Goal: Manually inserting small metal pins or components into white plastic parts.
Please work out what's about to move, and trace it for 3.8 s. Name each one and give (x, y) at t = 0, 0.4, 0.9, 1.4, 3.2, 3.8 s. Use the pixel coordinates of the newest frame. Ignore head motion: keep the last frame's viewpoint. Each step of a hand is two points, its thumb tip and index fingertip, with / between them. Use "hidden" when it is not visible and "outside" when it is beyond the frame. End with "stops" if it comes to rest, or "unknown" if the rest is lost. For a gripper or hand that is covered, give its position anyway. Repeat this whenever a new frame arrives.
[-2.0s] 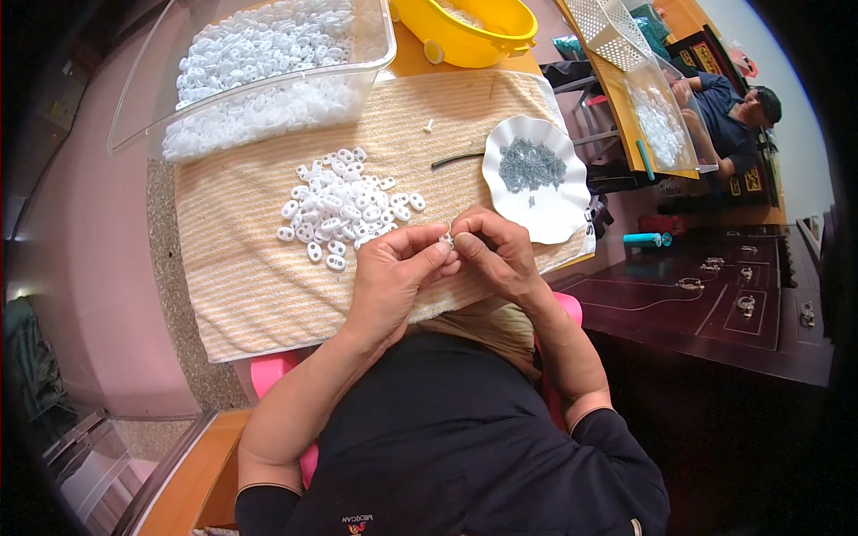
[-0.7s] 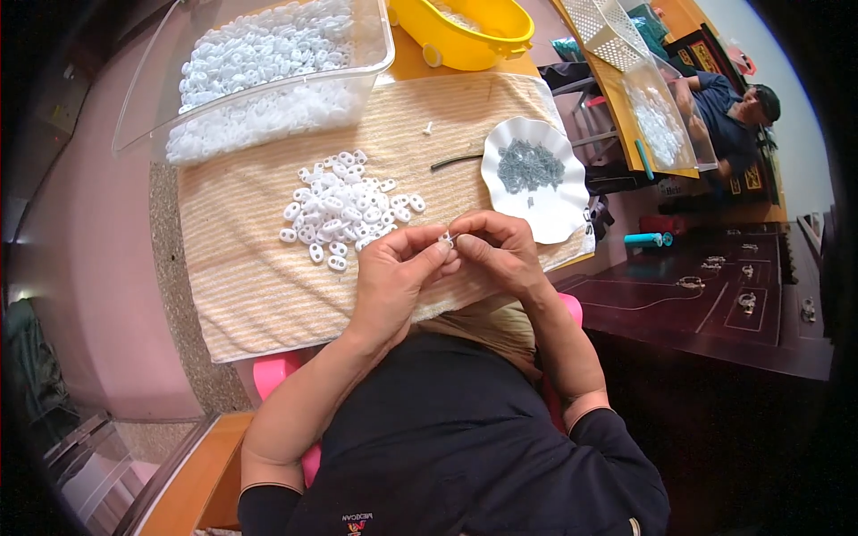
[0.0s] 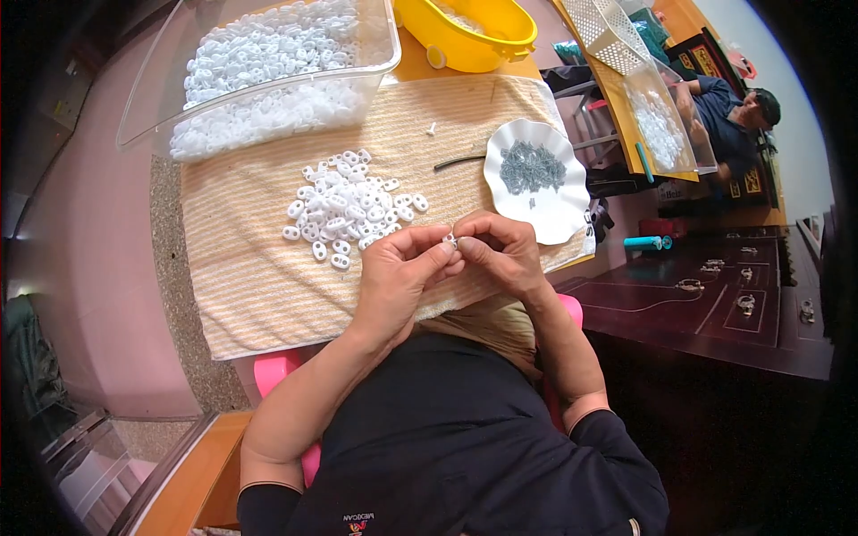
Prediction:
small white plastic plunger insert: (449, 240) (450, 241) (451, 242) (425, 218) (411, 209) (414, 212)
left hand: (447, 245)/(451, 232) (448, 246)/(452, 233) (449, 248)/(451, 234) (420, 225)/(421, 207) (405, 215)/(405, 200) (409, 218)/(410, 205)
right hand: (462, 242)/(458, 238) (463, 243)/(458, 243) (465, 241)/(457, 239) (454, 223)/(449, 212) (443, 220)/(439, 202) (449, 215)/(440, 197)

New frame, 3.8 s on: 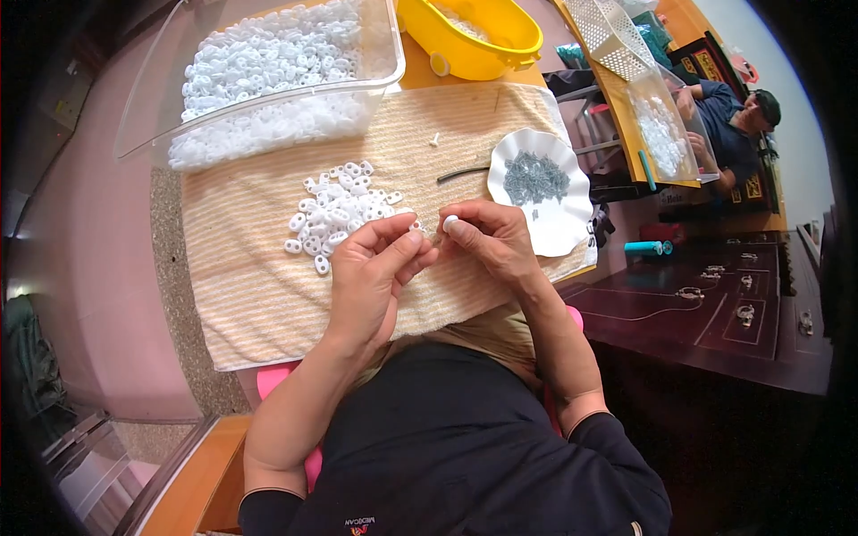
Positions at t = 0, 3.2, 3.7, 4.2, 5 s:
small white plastic plunger insert: (417, 226) (429, 240) stops
left hand: (412, 233)/(413, 219) (425, 245)/(426, 231) stops
right hand: (451, 228)/(443, 209) (452, 240)/(445, 222) (451, 246)/(442, 218) (454, 241)/(443, 212) (459, 242)/(449, 218)

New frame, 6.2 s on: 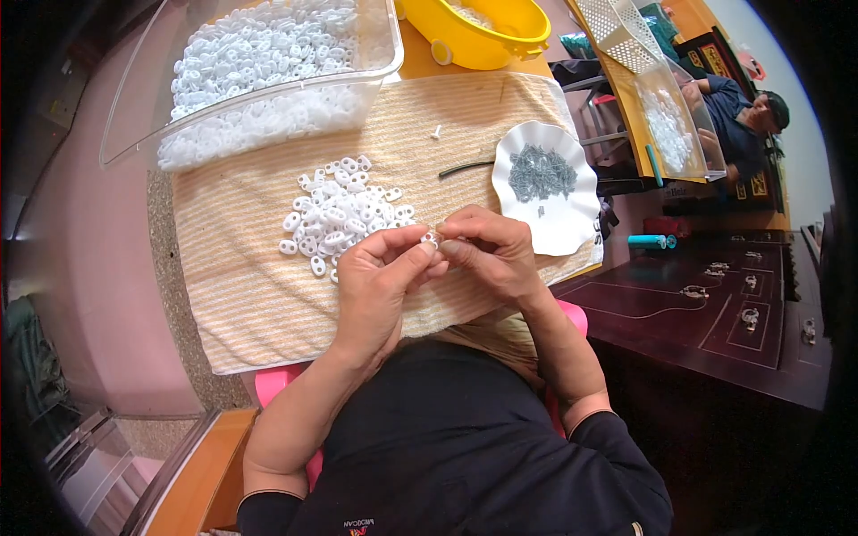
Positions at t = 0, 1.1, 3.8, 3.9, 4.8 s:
white oval two-hole plastic housing: hidden (453, 231) (448, 244) (448, 245) (450, 251)
left hand: (426, 244)/(426, 232) (428, 244)/(431, 233) (434, 253)/(437, 239) (435, 253)/(438, 241) (435, 257)/(432, 249)
right hand: (449, 249)/(441, 232) (462, 244)/(450, 215) (457, 257)/(441, 231) (457, 258)/(442, 231) (459, 265)/(444, 237)

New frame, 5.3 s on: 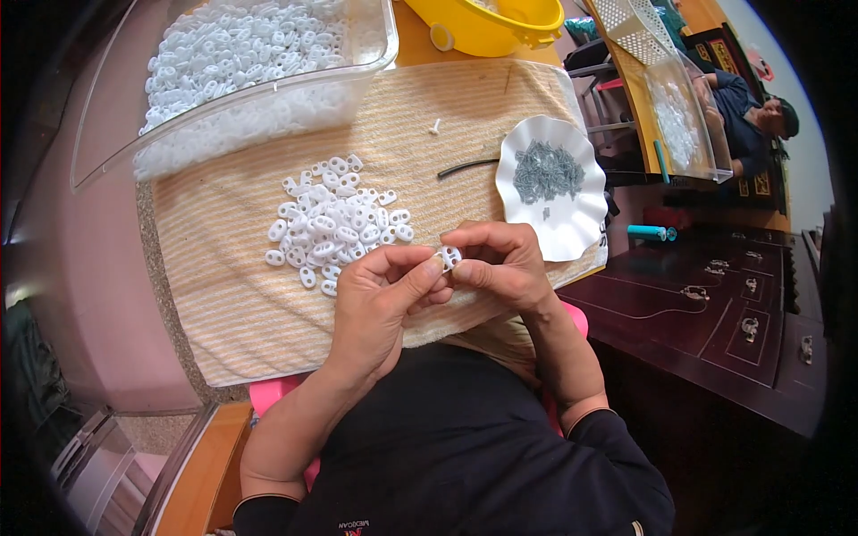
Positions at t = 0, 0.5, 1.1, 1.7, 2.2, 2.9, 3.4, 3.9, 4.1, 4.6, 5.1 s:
left hand: (431, 264)/(431, 255) (432, 263)/(434, 254) (432, 263)/(435, 255) (432, 257)/(433, 250) (436, 265)/(434, 265) (440, 268)/(438, 269) (438, 255)/(444, 260) (451, 263)/(453, 263) (463, 269)/(462, 270) (468, 273)/(467, 274) (435, 250)/(438, 246)
right hand: (458, 272)/(442, 239) (459, 274)/(445, 242) (457, 275)/(445, 244) (459, 275)/(446, 243) (455, 282)/(444, 249) (456, 281)/(452, 251) (516, 184)/(514, 171) (518, 68)/(508, 52) (451, 172)/(446, 158) (399, 196)/(397, 184) (434, 225)/(433, 212)

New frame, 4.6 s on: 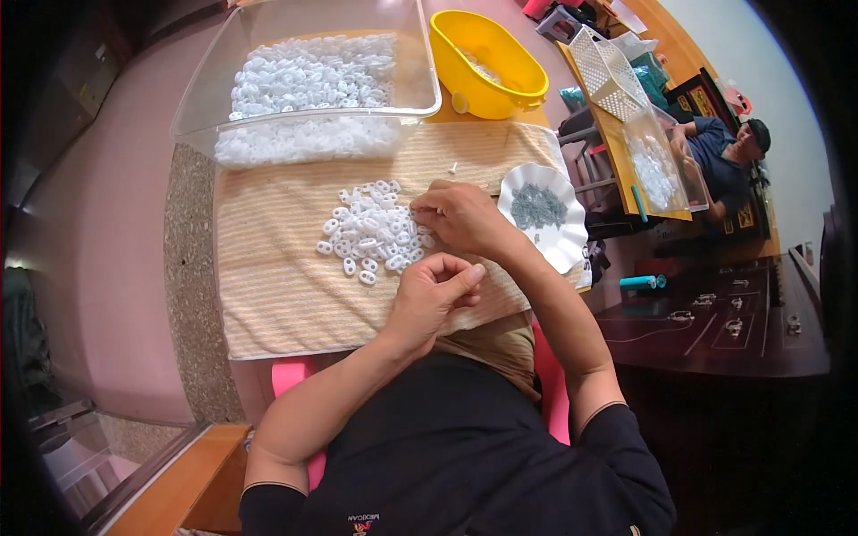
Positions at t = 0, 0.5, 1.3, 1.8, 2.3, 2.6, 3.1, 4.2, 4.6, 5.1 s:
tiny metal spring: hidden hidden hidden hidden hidden hidden (538, 226) (472, 259) stops
left hand: (477, 269)/(475, 273) (452, 249)/(453, 250) (455, 256)/(454, 253) (462, 262)/(460, 252) (463, 264)/(462, 254) stops
right hand: (423, 218)/(422, 210) (451, 235)/(450, 226) (485, 270)/(479, 247) (549, 236)/(548, 226) (543, 234)/(541, 226) (544, 234)/(539, 227) (549, 234)/(545, 227) (482, 263)/(476, 264) stops

